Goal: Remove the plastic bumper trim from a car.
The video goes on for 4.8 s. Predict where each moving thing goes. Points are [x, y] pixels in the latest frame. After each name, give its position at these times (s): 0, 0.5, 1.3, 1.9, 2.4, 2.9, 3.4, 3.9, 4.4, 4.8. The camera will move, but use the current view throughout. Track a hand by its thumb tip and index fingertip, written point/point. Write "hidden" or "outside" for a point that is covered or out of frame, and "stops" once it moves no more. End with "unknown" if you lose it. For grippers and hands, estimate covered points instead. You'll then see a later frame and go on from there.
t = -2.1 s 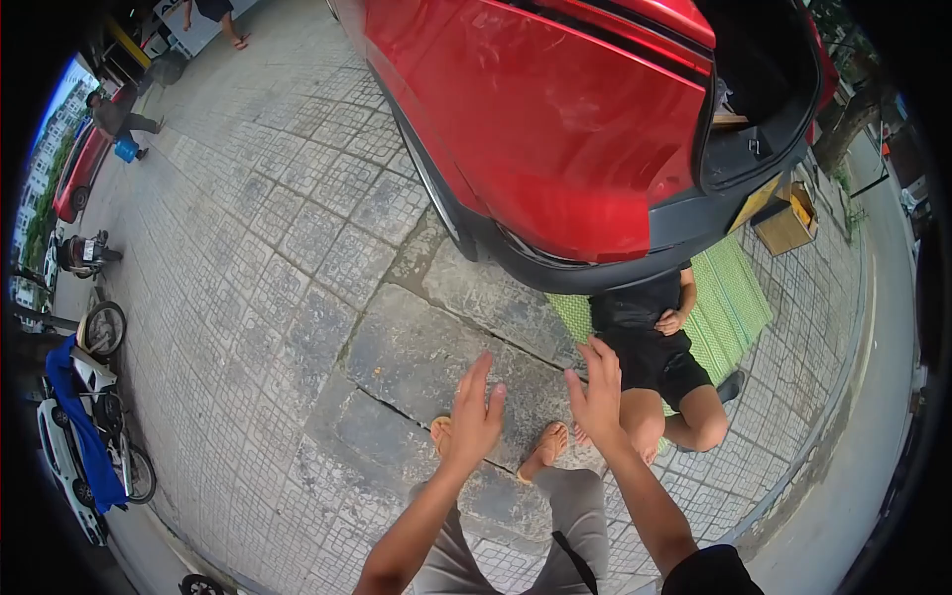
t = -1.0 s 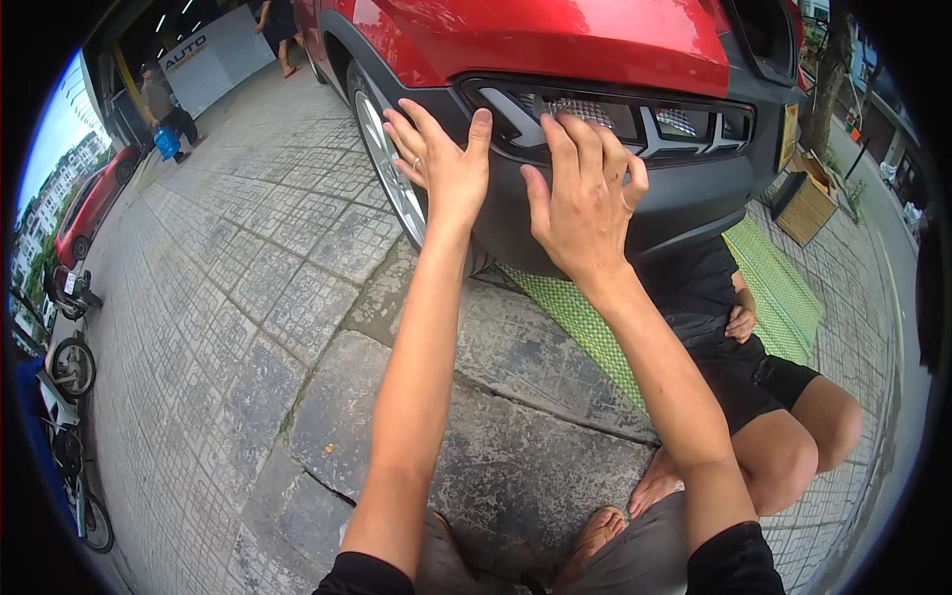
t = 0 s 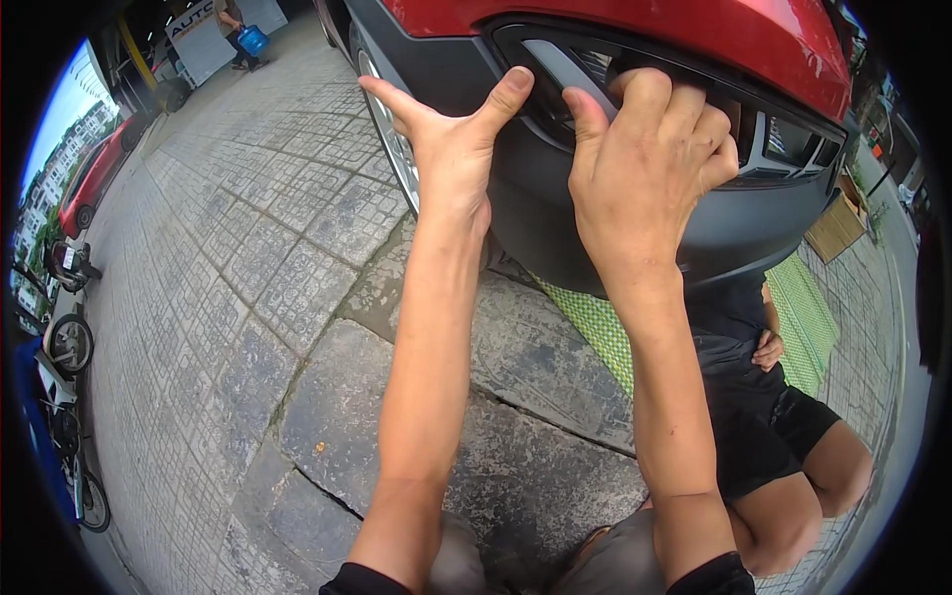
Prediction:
left hand: [525, 81]/[373, 100] [507, 65]/[405, 82] [516, 79]/[417, 82] [463, 57]/[434, 52] [466, 48]/[428, 60] [439, 44]/[378, 74] [435, 45]/[373, 72] [438, 44]/[364, 76] [434, 42]/[373, 76] [448, 45]/[380, 72]
right hand: [567, 99]/[622, 93] [562, 125]/[617, 116] [546, 182]/[547, 114] [499, 156]/[499, 84] [610, 119]/[658, 67] [737, 166]/[789, 159] [736, 145]/[794, 129] [730, 149]/[794, 129] [730, 154]/[793, 127] [738, 166]/[799, 133]

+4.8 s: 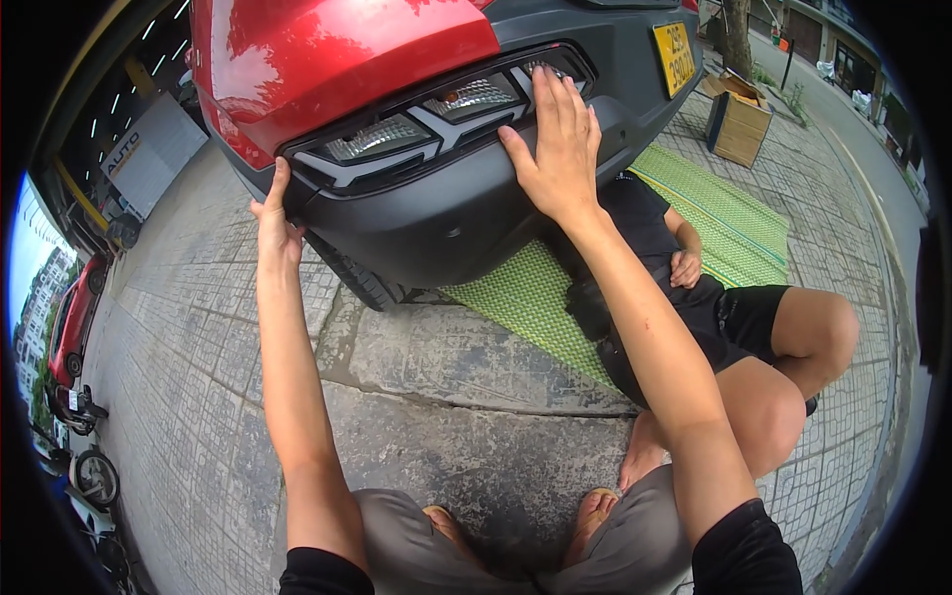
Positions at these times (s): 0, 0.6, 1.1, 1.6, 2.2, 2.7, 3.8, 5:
left hand: [286, 159]/[267, 184] [291, 155]/[268, 184] [297, 153]/[273, 181] [262, 184]/[295, 179] [255, 194]/[288, 182] [255, 199]/[293, 187] [258, 201]/[290, 184] [256, 182]/[241, 187]
right hand: [505, 133]/[544, 72] [509, 133]/[547, 72] [511, 132]/[551, 71] [526, 127]/[553, 72] [533, 131]/[556, 76] [537, 130]/[557, 76] unknown

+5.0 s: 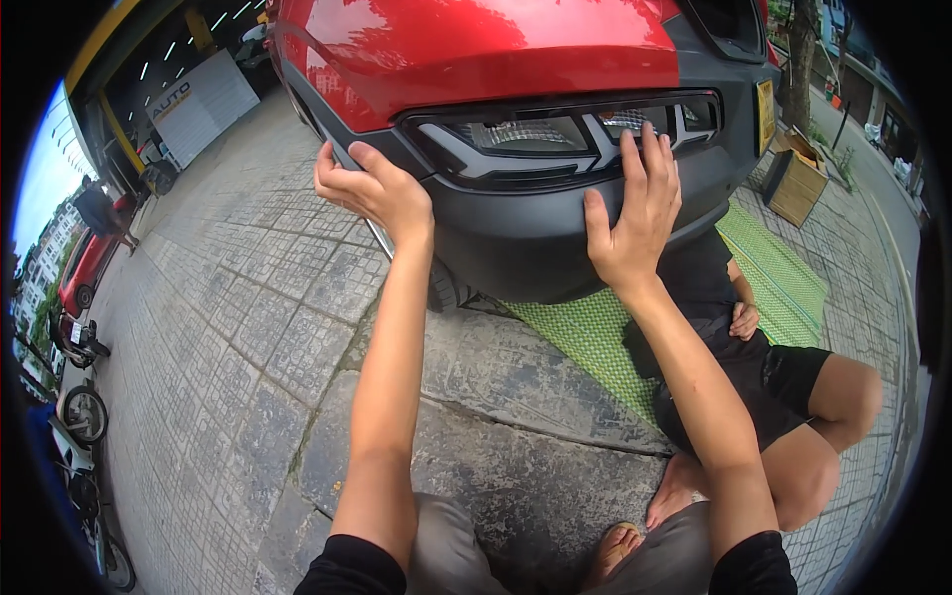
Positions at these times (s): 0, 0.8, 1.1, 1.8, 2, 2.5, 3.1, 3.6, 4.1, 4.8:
left hand: [352, 147]/[324, 149] [422, 82]/[365, 85] [379, 88]/[348, 89] [365, 80]/[349, 68] [369, 77]/[348, 65] [376, 75]/[346, 69] unknown
right hand: [587, 192]/[626, 131] [613, 192]/[640, 135] [592, 191]/[618, 134] [582, 196]/[611, 137] [586, 195]/[615, 138] [589, 195]/[616, 137] [586, 198]/[614, 139] [588, 200]/[613, 141] [570, 154]/[544, 118] [571, 130]/[550, 107]

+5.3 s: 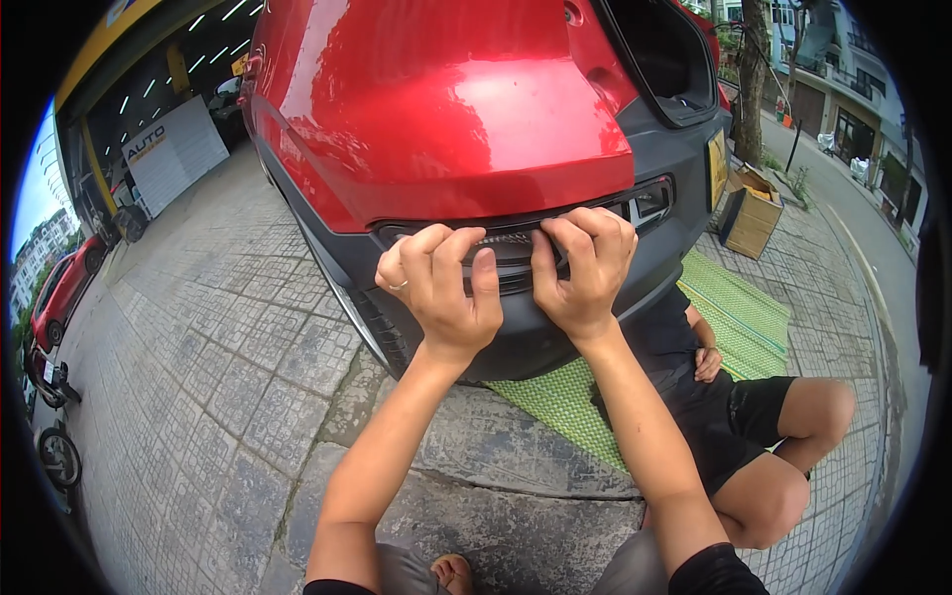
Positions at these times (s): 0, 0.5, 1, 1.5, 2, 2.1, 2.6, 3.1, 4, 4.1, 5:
left hand: [489, 253]/[477, 236] [517, 253]/[509, 216] [515, 253]/[507, 216] [491, 286]/[483, 251] [516, 285]/[496, 249] [517, 284]/[496, 248] [506, 283]/[497, 241] [512, 276]/[490, 229] [490, 250]/[453, 215] [493, 249]/[455, 214] [475, 257]/[473, 215]
right hand: [541, 234]/[548, 225] [539, 231]/[543, 209] [537, 234]/[538, 229] [535, 246]/[561, 231] [522, 227]/[545, 224] [525, 228]/[545, 225] [521, 237]/[543, 233] [519, 247]/[541, 241] [494, 243]/[516, 231] [495, 244]/[517, 231] [511, 233]/[536, 224]

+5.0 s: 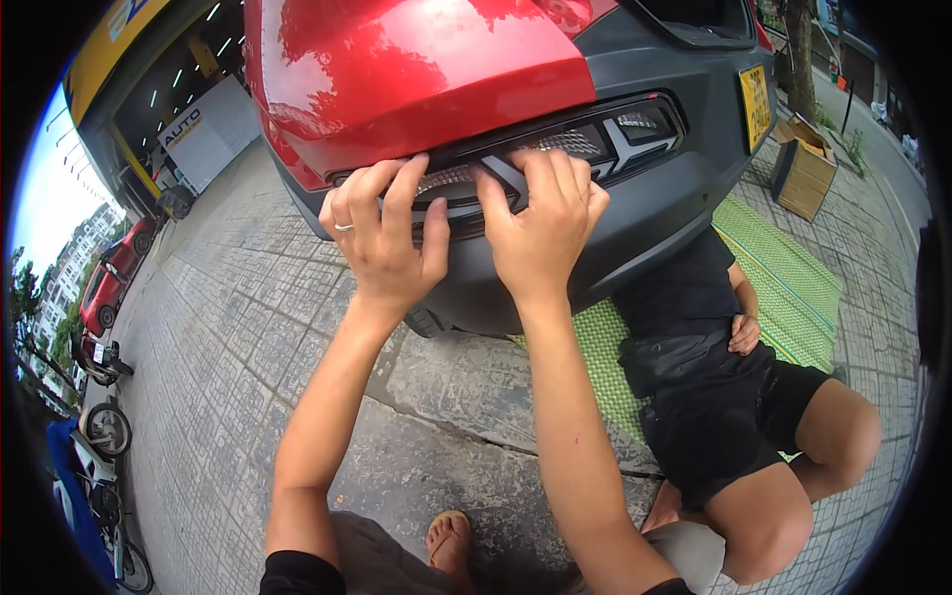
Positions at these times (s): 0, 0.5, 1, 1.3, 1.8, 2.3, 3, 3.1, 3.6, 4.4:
left hand: [437, 204]/[421, 159] [464, 208]/[432, 154] [478, 213]/[446, 153] [473, 201]/[446, 151] [460, 211]/[444, 164] [462, 208]/[448, 167] [491, 222]/[470, 179] [477, 220]/[447, 173] [461, 203]/[445, 165] [446, 207]/[445, 170]
right hand: [478, 175]/[506, 162] [490, 172]/[516, 161] [496, 171]/[522, 159] [497, 174]/[524, 162] [499, 188]/[521, 178] [493, 189]/[515, 177] [502, 182]/[527, 169] [498, 182]/[529, 168] [479, 168]/[499, 155] [531, 200]/[499, 153]

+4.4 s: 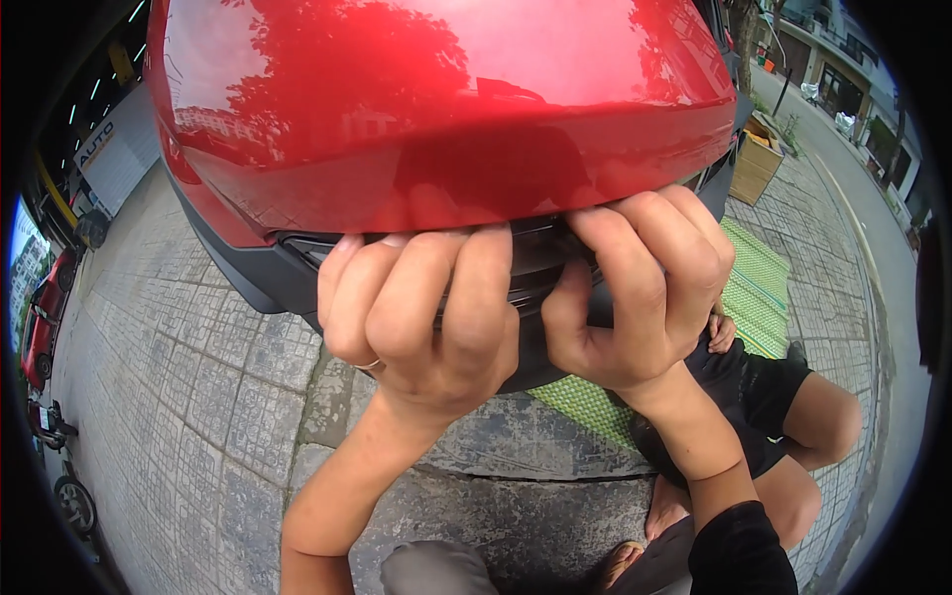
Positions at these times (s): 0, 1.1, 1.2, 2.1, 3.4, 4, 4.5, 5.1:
left hand: [470, 272]/[487, 221] [520, 232]/[521, 215] [524, 230]/[521, 216] [508, 251]/[510, 208] [531, 307]/[480, 235] [507, 274]/[477, 226] [446, 277]/[489, 218] [484, 245]/[499, 221]
right hand: [591, 257]/[580, 200] [565, 261]/[566, 237] [559, 253]/[563, 238] [555, 262]/[568, 257] [565, 305]/[572, 227] [575, 282]/[602, 212] [540, 229]/[598, 215] [535, 311]/[601, 318]

